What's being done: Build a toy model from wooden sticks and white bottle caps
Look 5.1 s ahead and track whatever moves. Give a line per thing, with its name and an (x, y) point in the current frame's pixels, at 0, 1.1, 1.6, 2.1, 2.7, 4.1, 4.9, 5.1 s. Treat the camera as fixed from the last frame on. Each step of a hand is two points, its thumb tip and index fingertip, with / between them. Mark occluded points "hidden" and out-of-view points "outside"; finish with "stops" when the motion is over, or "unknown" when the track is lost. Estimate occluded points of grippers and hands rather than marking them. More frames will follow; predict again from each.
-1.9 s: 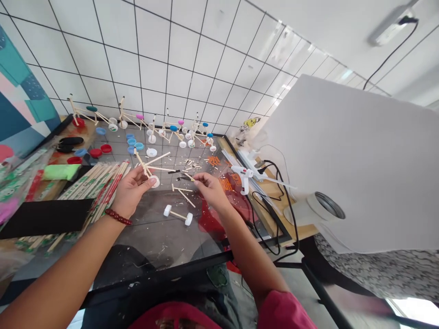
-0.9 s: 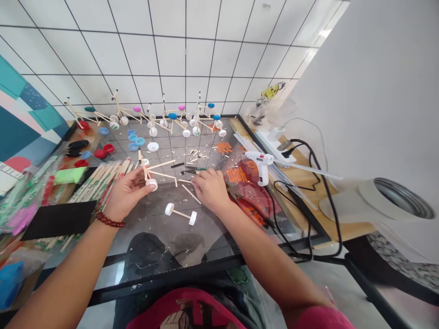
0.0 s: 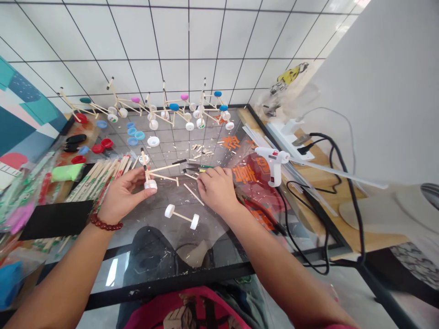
right hand: (200, 180)/(199, 183) (200, 180)/(199, 181) (200, 180)/(199, 181) (200, 180)/(199, 181) (199, 180)/(198, 181) (221, 166)/(216, 167) (200, 177)/(194, 171) (199, 177)/(194, 171)

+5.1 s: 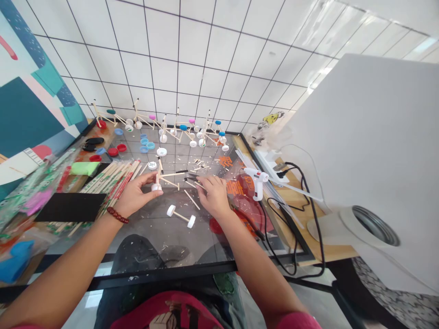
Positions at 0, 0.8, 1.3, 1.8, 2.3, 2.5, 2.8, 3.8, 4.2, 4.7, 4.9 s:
wooden stick frame with white bottle cap wheels: (160, 177) (155, 174) (166, 179) (170, 182) (158, 174) stops
left hand: (165, 191)/(160, 173) (166, 186)/(161, 174) (175, 193)/(167, 178) (178, 197)/(172, 178) (168, 186)/(159, 170) (165, 188)/(156, 171) (165, 188)/(158, 173) (164, 188)/(157, 171) (162, 189)/(155, 168) (161, 189)/(157, 170) (164, 190)/(158, 171)
right hand: (199, 185)/(194, 180) (190, 183)/(195, 182) (180, 187)/(176, 186) (182, 183)/(183, 188) (184, 188)/(179, 186) (194, 179)/(193, 177) (190, 180)/(187, 175) (188, 188)/(182, 175) (193, 184)/(185, 173) (197, 182)/(188, 174) (183, 191)/(181, 172)

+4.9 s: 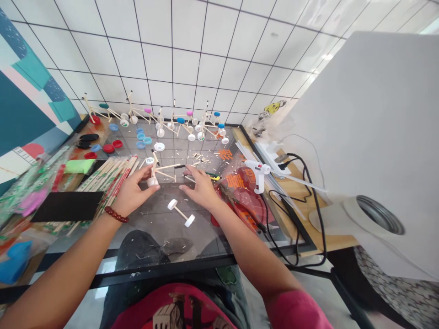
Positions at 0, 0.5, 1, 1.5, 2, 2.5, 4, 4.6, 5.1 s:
short wooden stick with dark tip: (190, 178) (190, 178) (190, 178) (190, 178) (190, 178) (188, 179) (177, 175) (185, 172) (185, 174)
right hand: (182, 186)/(180, 167) (177, 185)/(175, 167) (178, 184)/(174, 168) (179, 184)/(175, 169) (202, 164)/(196, 159) (195, 183)/(193, 185) (179, 178)/(179, 176) (190, 178)/(187, 173) (184, 184)/(179, 174)

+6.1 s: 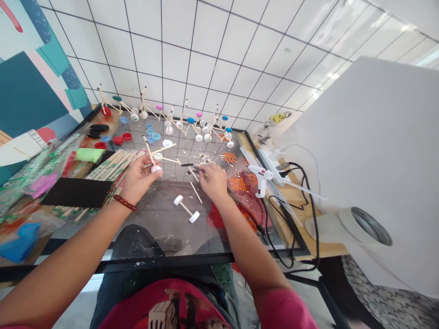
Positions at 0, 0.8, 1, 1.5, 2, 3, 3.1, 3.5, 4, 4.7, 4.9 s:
wooden stick frame with white bottle cap wheels: (155, 157) (152, 157) (153, 157) (152, 158) (153, 157) (151, 158) (153, 158) (152, 157) (162, 164) (164, 165) (161, 163)
short wooden stick with dark tip: (194, 175) (194, 175) (186, 181) (184, 180) (182, 179) (183, 181) (184, 182) (183, 177) (194, 179) stops
left hand: (165, 172)/(157, 161) (163, 171)/(154, 163) (164, 171)/(155, 163) (164, 171)/(155, 163) (164, 171)/(155, 164) (163, 171)/(155, 162) (163, 172)/(155, 163) (164, 172)/(155, 163) (169, 179)/(163, 167) stops
right hand: (202, 173)/(197, 170) (194, 179)/(189, 177) (191, 184)/(188, 187) (190, 185)/(188, 190) (190, 185)/(188, 189) (189, 185)/(187, 190) (189, 186)/(187, 190) (190, 183)/(188, 187) (191, 183)/(189, 171) (188, 183)/(187, 168) (196, 181)/(193, 172)

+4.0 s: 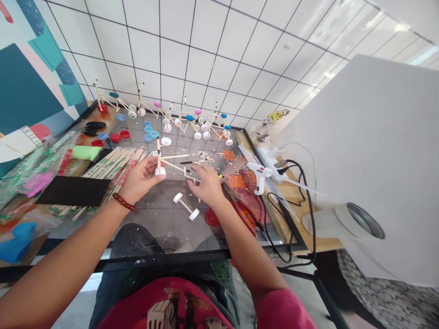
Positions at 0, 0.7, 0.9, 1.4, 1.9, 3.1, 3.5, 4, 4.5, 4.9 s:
short wooden stick with dark tip: (193, 178) (193, 178) (193, 178) (193, 178) (193, 178) (185, 163) (181, 163) (181, 164) (191, 162) (191, 167)
right hand: (191, 181)/(188, 169) (188, 181)/(187, 166) (195, 179)/(193, 170) (199, 176)/(196, 170) (212, 177)/(210, 178) (183, 168)/(180, 166) (182, 168)/(177, 167) (181, 167)/(177, 166) (192, 169)/(189, 167) (186, 172)/(180, 158)

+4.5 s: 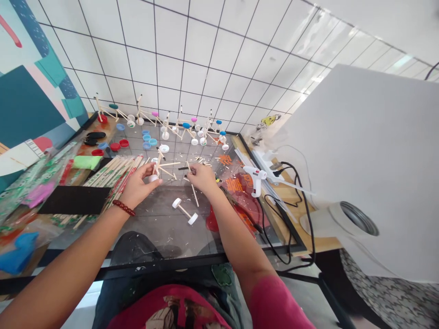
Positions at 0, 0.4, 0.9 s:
right hand: (190, 174)/(187, 173) (185, 178)/(179, 164) (181, 179)/(180, 159)

